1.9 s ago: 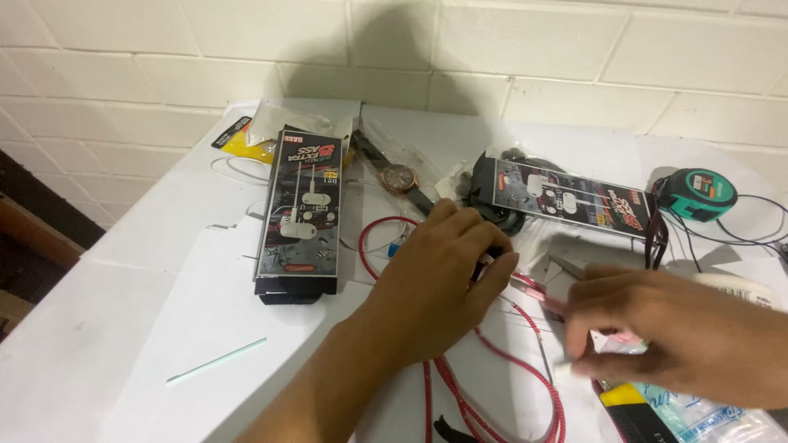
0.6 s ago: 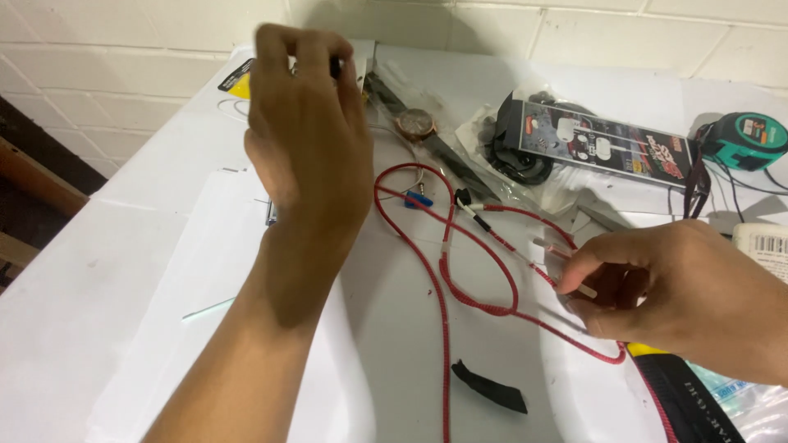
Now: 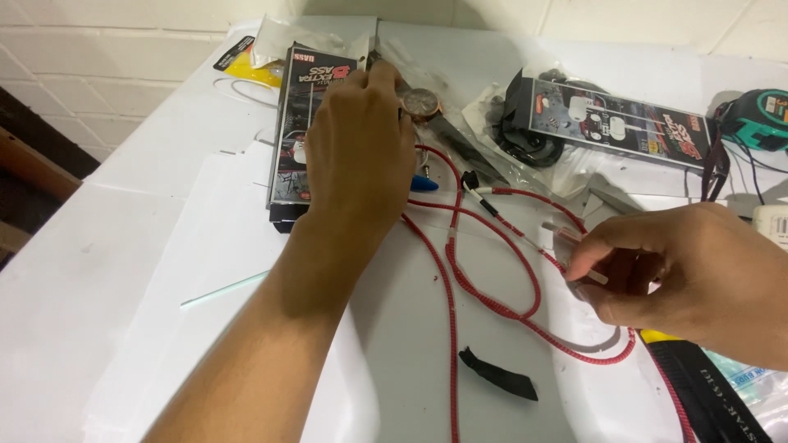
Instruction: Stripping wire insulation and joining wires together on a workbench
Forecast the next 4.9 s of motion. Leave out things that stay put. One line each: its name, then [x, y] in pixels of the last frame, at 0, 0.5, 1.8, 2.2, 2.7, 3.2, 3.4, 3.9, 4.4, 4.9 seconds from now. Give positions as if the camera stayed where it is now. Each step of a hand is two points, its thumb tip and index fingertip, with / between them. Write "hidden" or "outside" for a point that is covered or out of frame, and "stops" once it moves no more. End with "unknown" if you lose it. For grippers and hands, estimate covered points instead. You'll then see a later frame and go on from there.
red braided cable: [490, 226] [490, 226] [496, 230] [498, 231] [498, 231] [499, 236] [499, 236] [497, 236] [492, 230] [499, 240]
small black tool: [372, 62] hidden hidden hidden hidden hidden hidden hidden hidden [454, 144]
left hand: [402, 117]/[396, 93] [424, 133]/[410, 122] [425, 145]/[424, 130] [418, 144]/[425, 131] [436, 152]/[427, 124] [429, 149]/[429, 129] [430, 152]/[429, 127] [419, 144]/[430, 125] [426, 137]/[439, 130] [471, 157]/[465, 139]

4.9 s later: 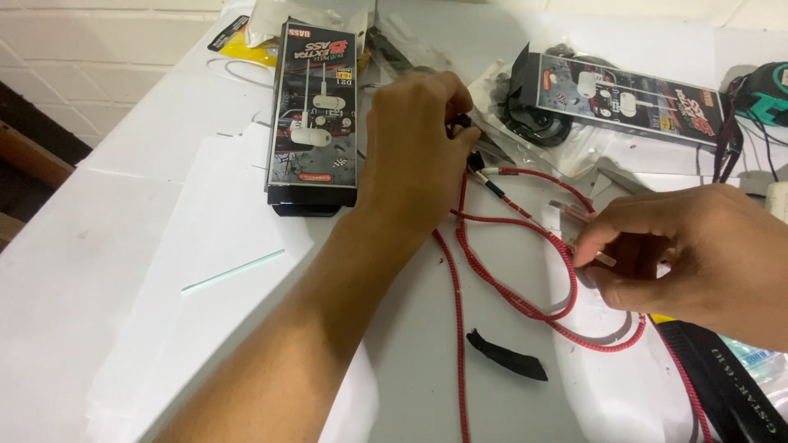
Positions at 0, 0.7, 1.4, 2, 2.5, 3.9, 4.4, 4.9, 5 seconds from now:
small black tool: [459, 123] [474, 128] [475, 119] [482, 126] [488, 130] [478, 124] [489, 129] stops
left hand: [477, 137]/[471, 118] [498, 145]/[487, 128] [505, 129]/[484, 125] [521, 138]/[487, 130] [518, 149]/[499, 133] [512, 128]/[496, 127] [519, 137]/[491, 133] stops

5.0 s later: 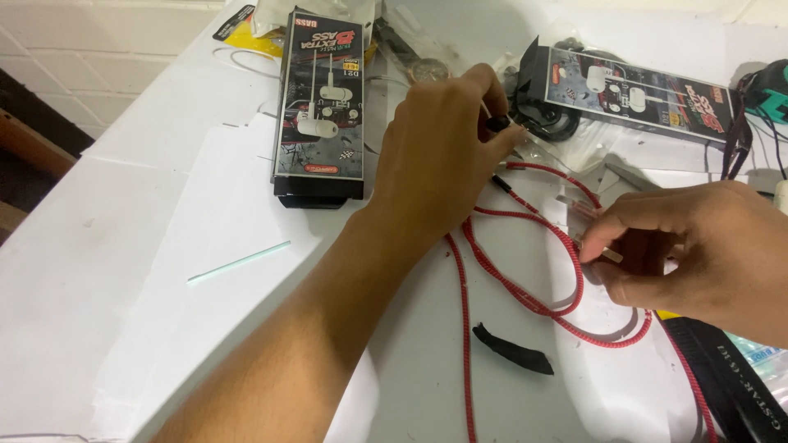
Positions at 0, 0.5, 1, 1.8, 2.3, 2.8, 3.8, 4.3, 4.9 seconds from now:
small black tool: [496, 124] [497, 127] [496, 134] [489, 111] [480, 105] [476, 101] [494, 117] hidden hidden
left hand: [523, 134]/[500, 124] [534, 142]/[505, 132] [538, 142]/[491, 138] [516, 107]/[500, 111] [504, 106]/[486, 108] [508, 98]/[487, 106] [517, 118]/[512, 87] [523, 111]/[504, 119] [518, 112]/[497, 118]

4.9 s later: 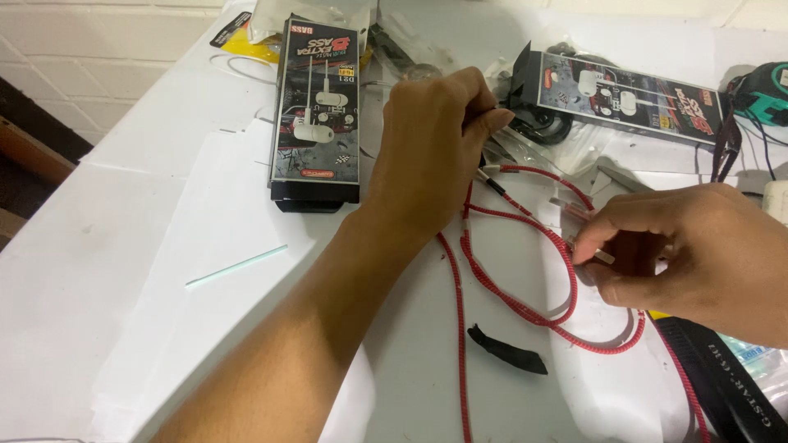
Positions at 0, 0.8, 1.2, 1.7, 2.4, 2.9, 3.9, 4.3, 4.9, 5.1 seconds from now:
red braided cable: [510, 217] [509, 213] [507, 212] [507, 210] [507, 206] [506, 207] [509, 209] [511, 210] [573, 249] [567, 241]
small piece of clear tape: [570, 221] [570, 221] [570, 220] [570, 220] [570, 220] [570, 219] [569, 221] [570, 221] [619, 183] [623, 178]
small black tool: hidden hidden hidden [472, 116] [477, 121] [468, 116] [491, 128] [496, 143] hidden hidden
left hand: [510, 116]/[489, 122] [506, 126]/[491, 130] [498, 113]/[494, 113] [478, 112]/[498, 105] [494, 137]/[500, 110] [489, 128]/[497, 95] [479, 142]/[499, 122] [477, 147]/[485, 148] [608, 202]/[630, 170] [611, 191]/[621, 172]
right hand: [598, 285]/[582, 275] [599, 282]/[580, 272] [599, 282]/[582, 275] [596, 282]/[580, 274] [600, 286]/[580, 272] [594, 279]/[581, 274] [597, 280]/[580, 275] [593, 284]/[580, 274] [639, 208]/[629, 169] [636, 205]/[620, 178]

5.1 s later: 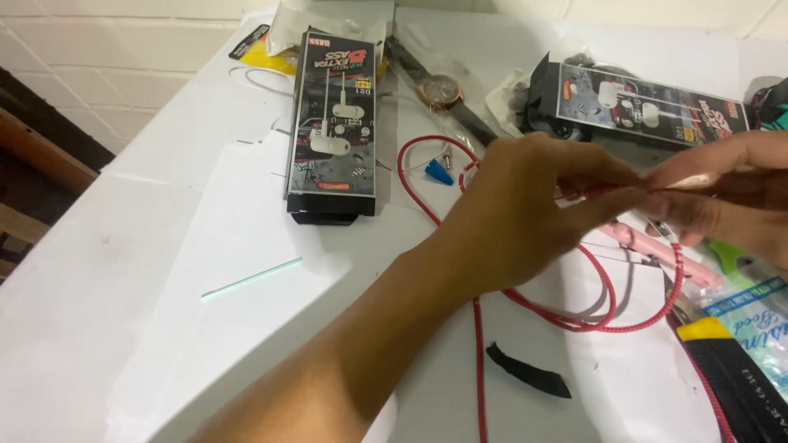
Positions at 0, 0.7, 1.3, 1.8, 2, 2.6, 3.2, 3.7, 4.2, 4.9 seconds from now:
red braided cable: [589, 256] [575, 243] [572, 235] [578, 242] [578, 243] [584, 246] [587, 245] [595, 244] [587, 241] [587, 242]
small piece of clear tape: [648, 192] [624, 178] [620, 188] [613, 201] [612, 197] [612, 200] [610, 200] [631, 199] [619, 198] [609, 217]
left hand: [638, 207]/[648, 188] [608, 191]/[609, 155] [612, 182]/[614, 171] [614, 189]/[617, 185] [601, 181]/[607, 187] [610, 186]/[611, 188] [605, 181]/[605, 185] [638, 203]/[624, 183] [632, 182]/[630, 165] [603, 210]/[598, 214]
right hand: [660, 220]/[643, 191] [670, 178]/[654, 163] [652, 193]/[637, 177] [638, 233]/[627, 207] [625, 251]/[613, 205] [618, 234]/[610, 209] [607, 242]/[612, 219] [621, 241]/[625, 214] [654, 218]/[646, 204] [623, 243]/[611, 227]

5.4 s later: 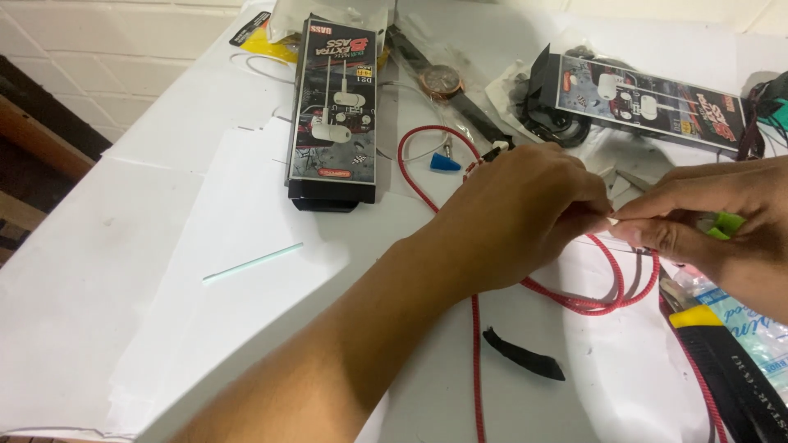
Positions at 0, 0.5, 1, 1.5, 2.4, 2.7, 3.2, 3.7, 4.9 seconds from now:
small piece of clear tape: [612, 220] [615, 213] [605, 210] [604, 210] [613, 207] [609, 212] [607, 204] [602, 205] [607, 211]
left hand: [596, 214]/[605, 222] [610, 213]/[601, 208] [597, 200]/[586, 204] [585, 208]/[593, 207] [599, 208]/[599, 212] [597, 215]/[597, 213] [594, 204]/[591, 202] [577, 204]/[589, 202] [600, 216]/[593, 219]
right hand: [623, 233]/[602, 219] [628, 221]/[640, 250] [620, 222]/[606, 223] [626, 222]/[620, 227] [668, 224]/[625, 208] [622, 228]/[611, 220] [627, 207]/[618, 218] [626, 213]/[616, 213] [620, 216]/[612, 224]

